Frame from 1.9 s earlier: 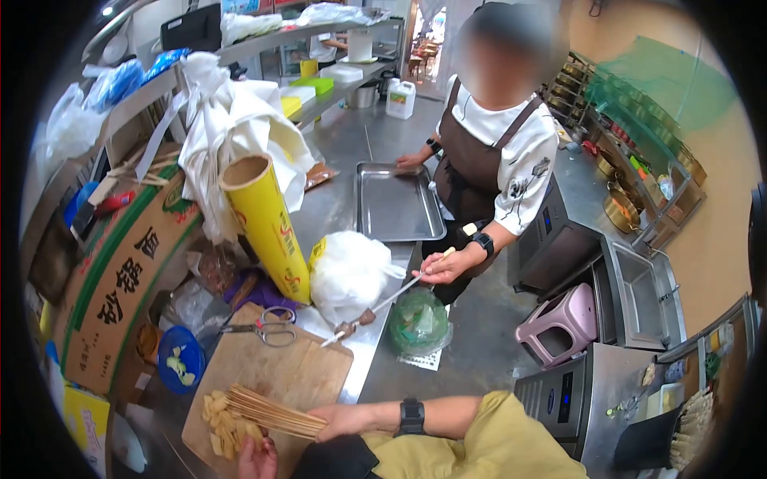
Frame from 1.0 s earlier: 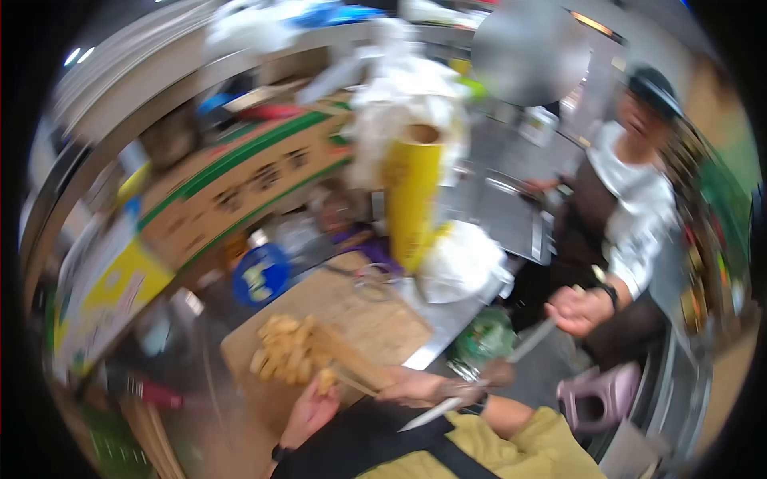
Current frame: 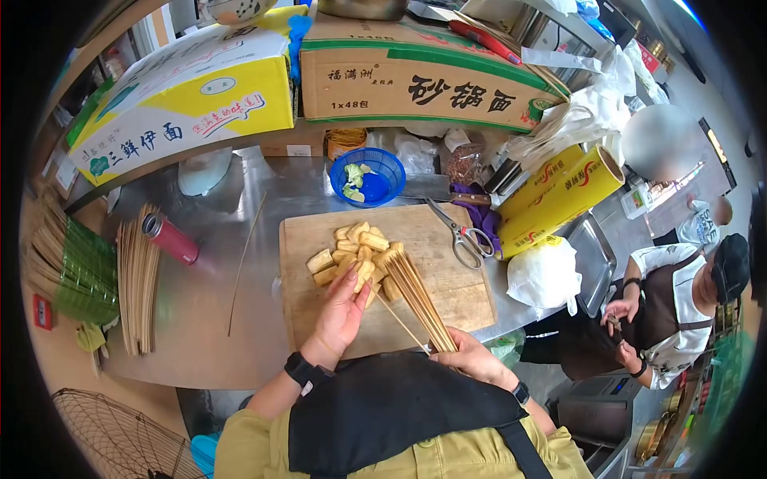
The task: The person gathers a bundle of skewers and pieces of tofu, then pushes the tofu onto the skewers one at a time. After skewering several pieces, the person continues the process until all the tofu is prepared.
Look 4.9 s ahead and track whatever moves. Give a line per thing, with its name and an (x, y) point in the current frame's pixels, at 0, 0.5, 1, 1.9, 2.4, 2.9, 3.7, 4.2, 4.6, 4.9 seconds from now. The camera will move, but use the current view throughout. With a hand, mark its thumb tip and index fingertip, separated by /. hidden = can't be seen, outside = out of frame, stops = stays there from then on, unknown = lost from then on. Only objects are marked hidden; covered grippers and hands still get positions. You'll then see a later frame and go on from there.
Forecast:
bundle of bamboo skewers: (422, 305) (427, 300) (453, 300) (449, 311) (438, 310) (440, 307) (437, 304) (447, 301) (453, 304) (454, 306)
fried tofu piece: (363, 275) (372, 275) hidden hidden (405, 249) (407, 248) (405, 248) (406, 245) (433, 247) (452, 248)
fried tofu piece: hidden hidden hidden (325, 263) (328, 260) (370, 268) (381, 274) (411, 304) (427, 305) (426, 306)
left hand: (352, 274)/(356, 263) (379, 281)/(379, 267) (405, 297)/(406, 287) (328, 274)/(321, 255) (326, 261)/(326, 252) (374, 283)/(372, 259) (382, 287)/(383, 263) (399, 302)/(401, 291) (333, 288)/(331, 272) (326, 290)/(326, 275)
right hand: (433, 361)/(426, 343) (435, 352)/(431, 336) (460, 338)/(450, 327) (452, 348)/(443, 335) (444, 353)/(436, 336) (446, 353)/(437, 334) (445, 352)/(437, 332) (457, 346)/(449, 326) (464, 344)/(454, 329) (463, 348)/(456, 332)

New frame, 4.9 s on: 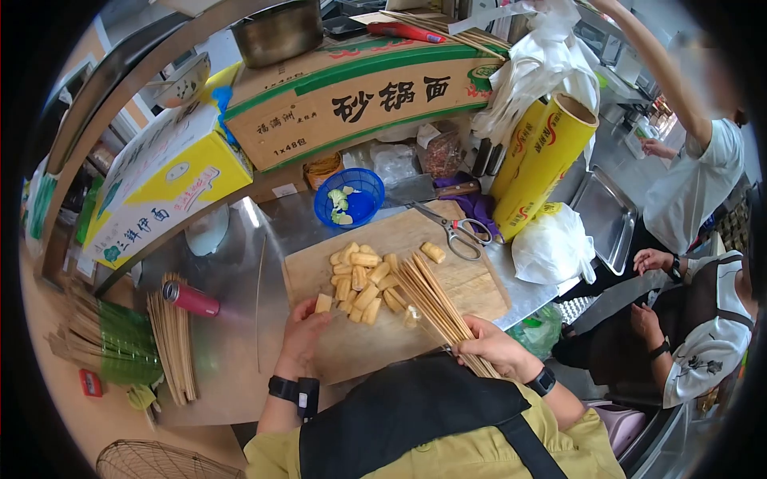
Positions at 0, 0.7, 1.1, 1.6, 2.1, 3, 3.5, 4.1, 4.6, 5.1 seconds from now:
bundle of bamboo skewers: (440, 309) (453, 311) (455, 305) (453, 304) (465, 304) (485, 309) (484, 309) (480, 316) (487, 317) (477, 317)
fried tofu piece: (433, 251) (433, 251) (433, 251) (433, 251) (433, 251) (421, 250) (412, 249) (453, 318) (450, 318) (402, 270)
fried tofu piece: (411, 315) (425, 314) (429, 305) (427, 303) (440, 299) (460, 299) (464, 299) hidden hidden hidden
fried tofu piece: (322, 304) (387, 283) (380, 270) (388, 264) (429, 287) (448, 286) (453, 287) hidden hidden hidden
left hand: (324, 315)/(323, 302) (373, 283)/(385, 270) (367, 269)/(380, 264) (374, 265)/(383, 256) (420, 287)/(425, 279) (438, 253)/(440, 243) (413, 262)/(415, 250) (451, 333)/(459, 311) (451, 328)/(455, 314) (388, 271)/(395, 261)
right hand: (455, 350)/(448, 335) (463, 348)/(460, 339) (457, 353)/(455, 333) (453, 351)/(454, 333) (460, 346)/(458, 326) (484, 346)/(476, 330) (482, 339)/(476, 327) (482, 340)/(471, 326) (484, 352)/(474, 330) (479, 360)/(473, 342)

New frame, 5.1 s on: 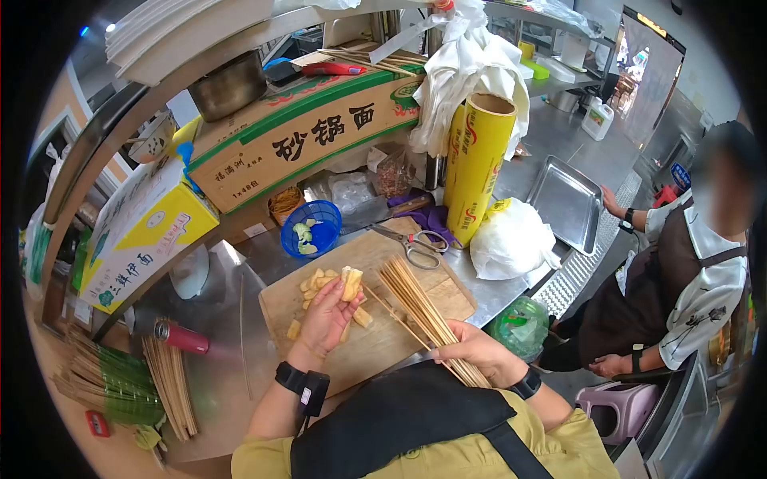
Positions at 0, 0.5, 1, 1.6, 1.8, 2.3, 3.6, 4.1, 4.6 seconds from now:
bundle of bamboo skewers: (425, 315) (420, 316) (416, 315) (438, 317) (430, 317) (423, 313) hidden (396, 305) (399, 296)
fried tofu piece: (351, 283) (353, 277) (349, 275) (421, 301) (418, 303) (386, 309) hidden hidden hidden
left hand: (339, 286)/(347, 276) (341, 279)/(347, 268) (338, 279)/(342, 266) (416, 304)/(412, 294) (417, 312)/(417, 297) (387, 314)/(384, 304) unknown

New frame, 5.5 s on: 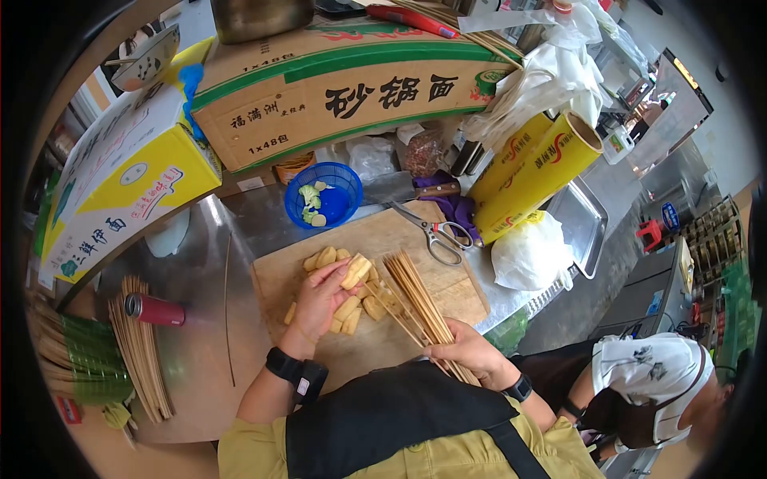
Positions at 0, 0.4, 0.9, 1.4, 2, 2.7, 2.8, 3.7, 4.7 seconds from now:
bundle of bamboo skewers: (423, 311) (423, 311) (444, 300) (429, 303) (431, 306) (439, 315) (436, 313) (422, 311) (464, 314)
fried tofu piece: (356, 272) (371, 288) (410, 288) (393, 297) (395, 301) (402, 302) hidden hidden hidden
fried tofu piece: hidden hidden (326, 255) (355, 262) (378, 266) (373, 259) (379, 263) hidden hidden
left hand: (343, 270)/(352, 261) (365, 291)/(371, 280) (330, 259)/(323, 247) (346, 260)/(354, 250) (378, 269)/(381, 260) (378, 270)/(376, 249) (382, 274)/(380, 252) (398, 280)/(396, 263) (400, 289)/(396, 275)
right hand: (426, 353)/(424, 338) (426, 353)/(424, 338) (441, 332)/(441, 317) (432, 335)/(429, 321) (437, 341)/(433, 328) (432, 348)/(428, 329) (432, 351)/(427, 330) (412, 351)/(409, 322) (450, 349)/(444, 336)

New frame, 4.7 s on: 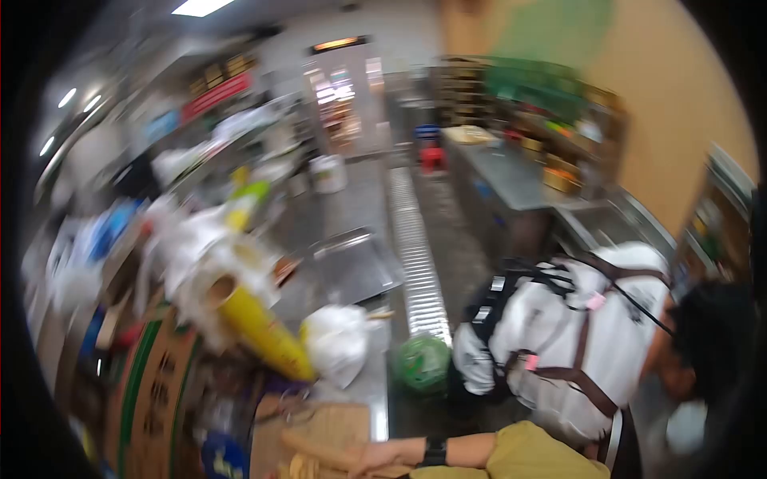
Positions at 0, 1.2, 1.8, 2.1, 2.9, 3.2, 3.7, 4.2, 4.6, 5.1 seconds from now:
bundle of bamboo skewers: (330, 451) (307, 463) (304, 464) (305, 465) (300, 469) (308, 478) stops
fried tofu piece: hidden outside (258, 469) (257, 469) (304, 472) hidden hidden hidden hidden hidden
left hand: outside outside (256, 476)/(254, 465) (257, 477)/(251, 466) outside/(300, 472) outside outside outside outside outside
right hand: (349, 476)/(343, 471) (324, 475)/(317, 470) outside/(317, 474) outside/(319, 476) outside outside outside stops

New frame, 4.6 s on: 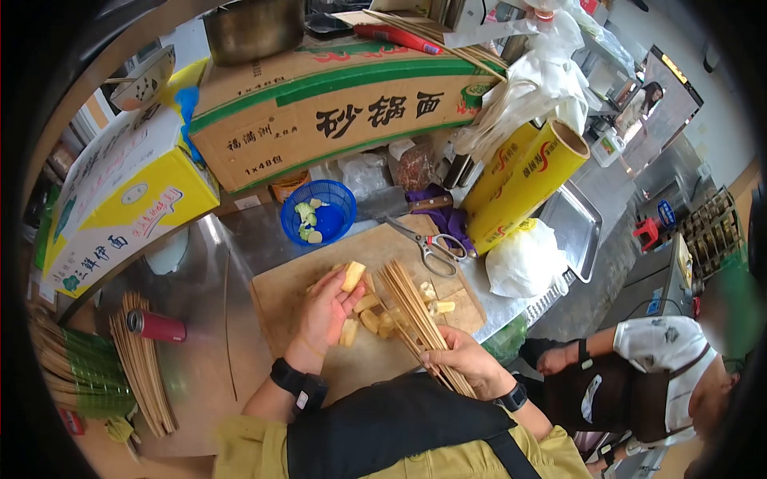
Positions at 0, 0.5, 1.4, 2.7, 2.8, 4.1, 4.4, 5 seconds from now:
bundle of bamboo skewers: (418, 322) (426, 324) (433, 312) (416, 308) (417, 304) (420, 309) (420, 308) (434, 323)
fried tofu piece: (352, 277) (372, 274) (416, 309) hidden hidden hidden hidden hidden
fried tofu piece: hidden hidden (335, 284) (344, 275) (343, 272) (335, 303) (329, 301) (323, 300)
left hand: (340, 275)/(352, 267) (359, 281)/(364, 266) (409, 318)/(407, 303) (336, 280)/(347, 267) (337, 279)/(344, 266) (328, 317)/(330, 296) (319, 314)/(329, 296) (314, 302)/(329, 299)
right hand: (422, 359)/(418, 345) (422, 358)/(417, 344) (428, 339)/(426, 324) (421, 337)/(419, 330) (420, 335)/(417, 328) (415, 323)/(429, 308) (413, 320)/(426, 307) (425, 327)/(419, 319)

